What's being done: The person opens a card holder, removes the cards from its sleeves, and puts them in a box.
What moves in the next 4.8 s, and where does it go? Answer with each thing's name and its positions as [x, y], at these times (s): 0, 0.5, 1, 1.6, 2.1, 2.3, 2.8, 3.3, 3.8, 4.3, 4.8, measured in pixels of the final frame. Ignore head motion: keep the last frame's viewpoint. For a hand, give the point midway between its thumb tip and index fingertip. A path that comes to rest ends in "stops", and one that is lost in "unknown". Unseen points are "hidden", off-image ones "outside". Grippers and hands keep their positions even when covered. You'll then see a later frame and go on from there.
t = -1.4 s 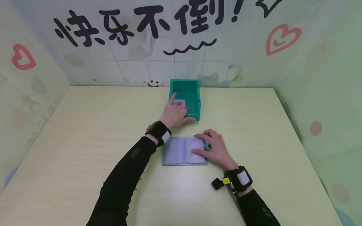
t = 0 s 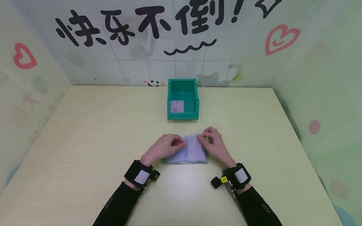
pink patterned card: hidden [195, 150] [195, 150] [195, 150] [195, 150] [195, 149] [194, 148] [193, 148] [190, 147] [182, 147] [176, 133]
left hand: [182, 144] [185, 142] [178, 141] [170, 142] [182, 140] [184, 140] [184, 140] [184, 139] [183, 140] [178, 138] [172, 124]
right hand: [195, 138] [188, 144] [185, 146] [193, 142] stops

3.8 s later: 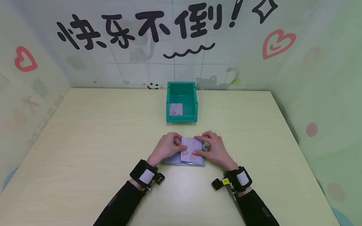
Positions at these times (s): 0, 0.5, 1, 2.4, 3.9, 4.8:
pink patterned card: [189, 149] [181, 149] [175, 135] [180, 106] hidden [176, 111]
left hand: [182, 142] [176, 140] [171, 126] [176, 101] [184, 116] [174, 151]

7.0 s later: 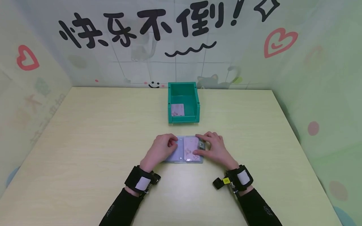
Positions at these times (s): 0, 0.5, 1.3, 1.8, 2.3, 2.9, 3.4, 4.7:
pink patterned card: [192, 149] [191, 148] [190, 148] [190, 148] [190, 148] [186, 147] [175, 145] [180, 105]
left hand: [175, 142] [181, 141] [181, 140] [181, 141] [181, 142] [177, 140] [170, 136] [176, 97]

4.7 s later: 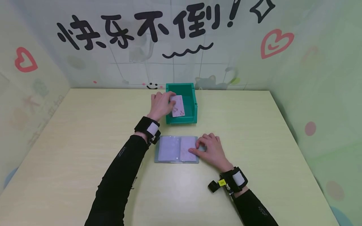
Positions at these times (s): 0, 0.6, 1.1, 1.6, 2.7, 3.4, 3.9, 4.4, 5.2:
pink patterned card: [178, 106] [177, 108] [178, 112] [178, 113] [175, 113] stops
left hand: [174, 98] [174, 103] [173, 107] [174, 107] [177, 148] [178, 146] [177, 142] [176, 140] [167, 140]
right hand: [191, 149] [191, 149] [192, 149] [191, 149] [188, 141] [188, 140] [186, 142] [182, 147] [185, 143]

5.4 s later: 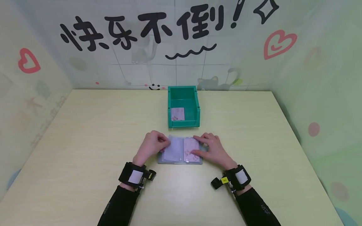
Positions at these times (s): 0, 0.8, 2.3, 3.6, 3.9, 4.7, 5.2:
pink patterned card: [192, 150] [191, 150] [188, 149] [182, 149] [179, 149] [178, 130] [179, 110]
left hand: [168, 142] [180, 142] [179, 141] [176, 142] [174, 142] [174, 122] [175, 102]

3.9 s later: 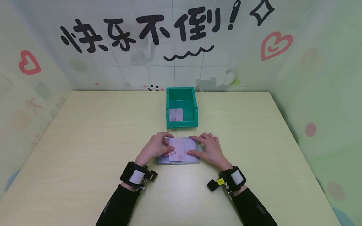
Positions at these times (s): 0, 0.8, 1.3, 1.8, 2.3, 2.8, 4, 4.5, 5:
pink patterned card: [177, 149] [176, 130] [177, 110] [178, 108] [178, 112] [179, 113] stops
left hand: [172, 142] [172, 123] [174, 103] [175, 100] [177, 105] [174, 107] [177, 113] [176, 145] [178, 149]

